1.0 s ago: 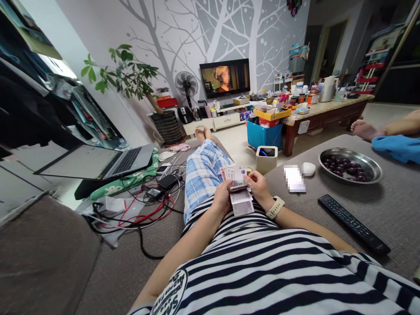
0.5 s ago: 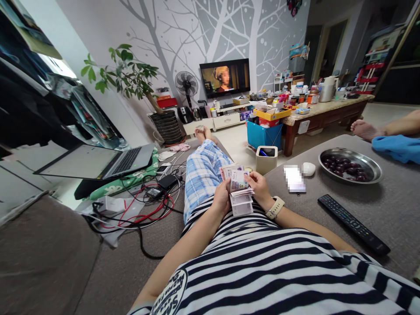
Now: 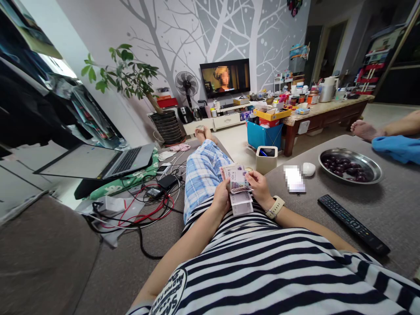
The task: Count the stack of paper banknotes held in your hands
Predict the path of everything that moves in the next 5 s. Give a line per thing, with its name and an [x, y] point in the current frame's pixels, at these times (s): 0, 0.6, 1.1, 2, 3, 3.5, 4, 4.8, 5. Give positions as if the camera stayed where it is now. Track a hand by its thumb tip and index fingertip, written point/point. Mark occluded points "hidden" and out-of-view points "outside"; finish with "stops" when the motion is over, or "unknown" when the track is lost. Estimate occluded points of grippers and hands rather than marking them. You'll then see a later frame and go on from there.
right hand: [245, 174]/[246, 181] [245, 174]/[246, 180] [245, 173]/[246, 181] [244, 173]/[249, 183] [245, 173]/[247, 181] [238, 179]/[245, 184] [233, 189]/[244, 179] [241, 177]/[249, 185] [242, 177]/[248, 185]

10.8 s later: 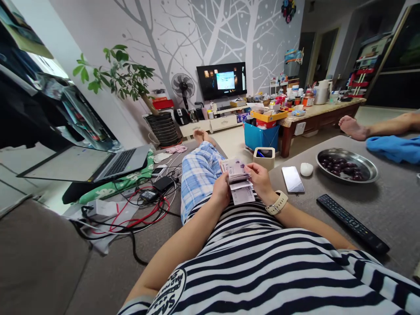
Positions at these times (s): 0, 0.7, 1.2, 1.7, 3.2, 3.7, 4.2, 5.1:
stack of paper banknotes: [238, 180] [239, 188] [239, 185] [239, 188] stops
left hand: [232, 171]/[235, 170] [231, 177]/[232, 175] stops
right hand: [245, 166]/[244, 172] [241, 174]/[246, 181] [245, 172]/[245, 176] [243, 174]/[244, 179] [242, 176]/[244, 177] [243, 175]/[245, 177] [242, 176]/[244, 178] [244, 173]/[245, 181]

